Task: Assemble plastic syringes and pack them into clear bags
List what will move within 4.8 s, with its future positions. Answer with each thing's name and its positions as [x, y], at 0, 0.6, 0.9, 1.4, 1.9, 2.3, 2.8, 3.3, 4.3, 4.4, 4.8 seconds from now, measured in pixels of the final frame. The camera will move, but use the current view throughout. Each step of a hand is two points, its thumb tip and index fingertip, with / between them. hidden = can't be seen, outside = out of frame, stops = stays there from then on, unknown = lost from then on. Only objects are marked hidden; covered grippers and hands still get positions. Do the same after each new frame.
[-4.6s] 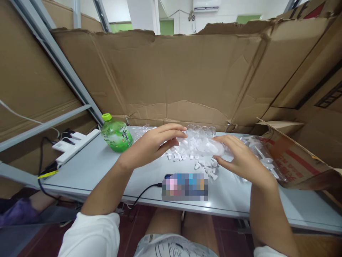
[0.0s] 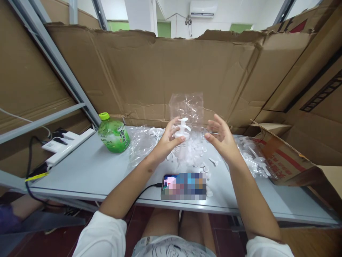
clear bag with syringe and white parts: [185, 133] [189, 148] [188, 148] [188, 148] [189, 149] [189, 151] [188, 151] [187, 149] [188, 156] [188, 156] [190, 155]
left hand: [186, 137]/[181, 119] [187, 144]/[187, 134] [189, 141]/[187, 130] [185, 135]/[188, 131] [180, 138]/[183, 131] [176, 132]/[178, 131] [174, 136]/[178, 141] [180, 139]/[176, 124] [175, 140]/[183, 136] [176, 139]/[183, 135] [182, 143]/[186, 135]
right hand: [205, 134]/[214, 115] [195, 138]/[200, 139] [194, 138]/[198, 139] [197, 138]/[200, 138] [202, 136]/[202, 133] [205, 133]/[205, 129] [212, 131]/[205, 134] [200, 134]/[202, 128] [200, 140]/[195, 143] [201, 139]/[197, 142] [200, 138]/[200, 139]

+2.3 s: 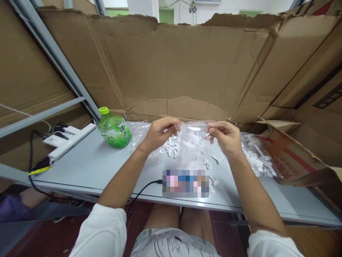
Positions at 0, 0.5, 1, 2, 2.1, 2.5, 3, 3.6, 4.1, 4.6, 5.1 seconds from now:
clear bag with syringe and white parts: [192, 148] [192, 149] [190, 147] [191, 154] [192, 154] [194, 153] [194, 151] [202, 146] [228, 140] [238, 122] hidden
left hand: [180, 129]/[182, 128] [177, 132]/[181, 139] [183, 136]/[179, 120] [178, 137]/[186, 132] [179, 136]/[186, 132] [185, 140]/[189, 132] [184, 137]/[188, 131] [191, 136]/[191, 123] [174, 148]/[176, 142] [174, 149]/[175, 148] [174, 150]/[176, 148]
right hand: [210, 130]/[210, 125] [218, 128]/[210, 131] [205, 132]/[207, 125] [205, 138]/[199, 141] [206, 136]/[201, 139] [205, 135]/[205, 137] [206, 135]/[204, 129] [207, 142]/[205, 133] [228, 135]/[233, 128] [243, 125]/[247, 115] unknown

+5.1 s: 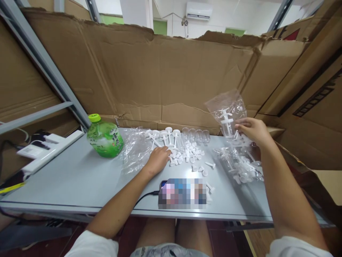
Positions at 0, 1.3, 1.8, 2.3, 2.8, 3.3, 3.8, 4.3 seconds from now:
clear bag with syringe and white parts: hidden [227, 177] [218, 184] [226, 190] [220, 173] [218, 167] [212, 163] [218, 162]
left hand: [169, 157]/[171, 155] [214, 156]/[220, 141] [208, 152]/[218, 149] [206, 151]/[218, 161] [217, 155]/[211, 130] [210, 148]/[203, 150] [204, 142]/[197, 142] [213, 156]/[204, 150]

